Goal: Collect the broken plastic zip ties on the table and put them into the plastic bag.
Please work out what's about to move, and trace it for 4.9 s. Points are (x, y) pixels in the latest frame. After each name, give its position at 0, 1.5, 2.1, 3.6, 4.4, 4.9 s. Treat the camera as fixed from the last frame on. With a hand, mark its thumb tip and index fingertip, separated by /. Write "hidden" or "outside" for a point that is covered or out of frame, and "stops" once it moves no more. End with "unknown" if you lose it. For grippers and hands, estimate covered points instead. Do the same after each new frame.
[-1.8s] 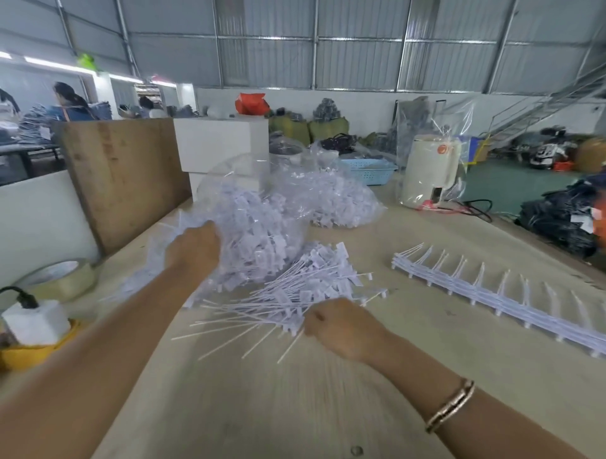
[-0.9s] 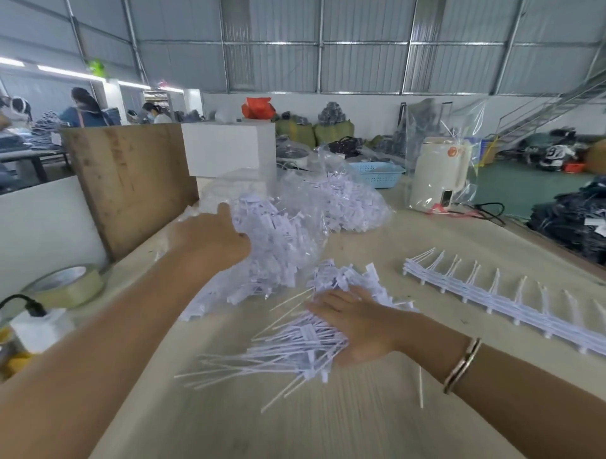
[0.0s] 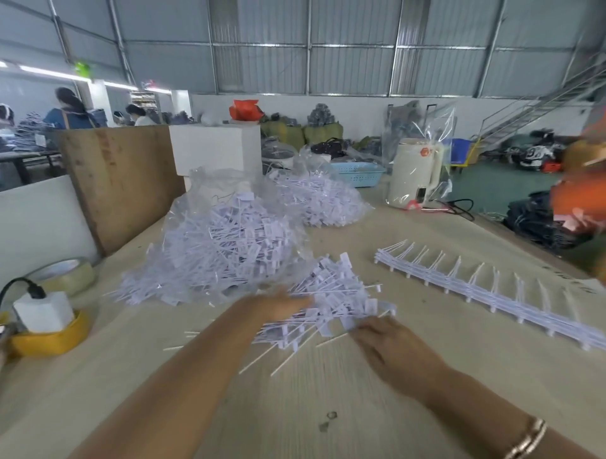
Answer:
clear plastic bag of white zip ties: (223, 244) (223, 244) (203, 246) (210, 250) (220, 243) (220, 246)
large bunch of white zip ties: (317, 303) (348, 282) (412, 222) (258, 238) hidden hidden
small bunch of white zip ties: hidden hidden (282, 325) (282, 325) (268, 322) (303, 313)
left hand: (314, 297)/(293, 278) (328, 307)/(336, 279) (253, 204)/(257, 194) (173, 223)/(189, 186) (235, 284)/(244, 241) (298, 294)/(312, 282)
right hand: (361, 334)/(345, 322) (324, 271)/(318, 285) (393, 199)/(390, 214) (228, 245)/(248, 257) (276, 332)/(276, 316) (323, 286)/(312, 284)

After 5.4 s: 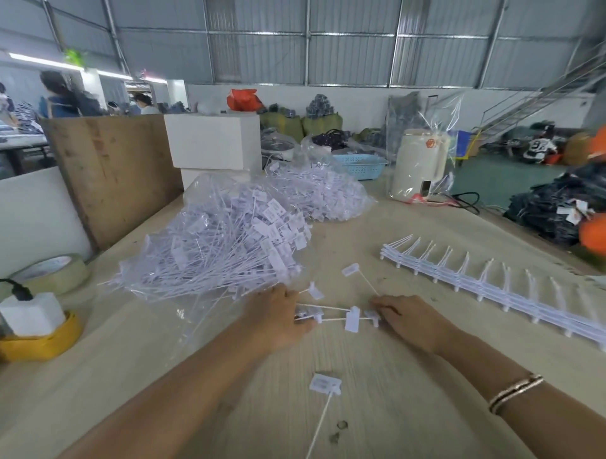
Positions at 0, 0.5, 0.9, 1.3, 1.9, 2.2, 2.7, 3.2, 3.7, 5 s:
small bunch of white zip ties: (327, 314) (323, 323) (322, 297) (322, 301) (334, 302) (358, 307) (363, 311) (344, 309) (240, 256) hidden
left hand: (317, 316)/(296, 294) (335, 392)/(321, 305) (332, 304)/(312, 270) (335, 320)/(291, 292) (309, 306)/(306, 294) (350, 313)/(345, 310) (307, 297)/(307, 291) (330, 306)/(326, 298) (170, 244)/(179, 208) (264, 265)/(255, 225)
right hand: (382, 305)/(367, 306) (347, 312)/(345, 286) (371, 304)/(367, 271) (348, 314)/(348, 328) (339, 313)/(332, 321) (340, 293)/(337, 301) (339, 295)/(344, 299) (323, 287)/(325, 298) (232, 236)/(228, 238) (305, 239)/(287, 240)

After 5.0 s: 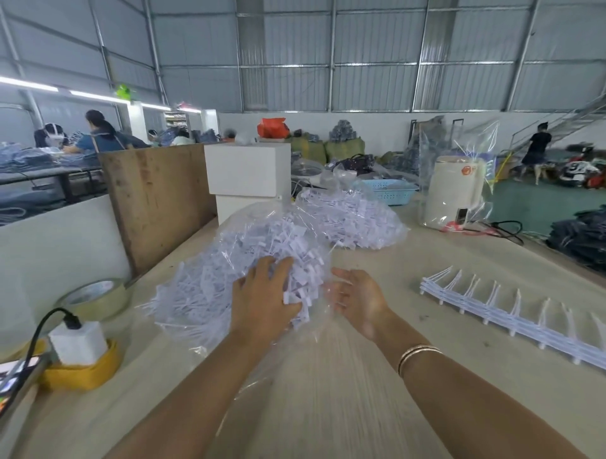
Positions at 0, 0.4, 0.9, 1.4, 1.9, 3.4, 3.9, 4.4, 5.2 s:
clear plastic bag of white zip ties: (244, 274) (243, 269) (243, 273) (247, 270) (247, 279) (264, 236) (268, 222) (272, 208) (286, 268)
left hand: (299, 299)/(291, 257) (280, 322)/(303, 281) (276, 329)/(292, 293) (318, 314)/(314, 260) (329, 271)/(331, 247) (153, 176)/(156, 166) unknown
right hand: (341, 272)/(322, 273) (358, 260)/(340, 278) (371, 267)/(375, 271) (359, 240)/(352, 258) (356, 242)/(345, 252) (389, 191)/(381, 185) unknown

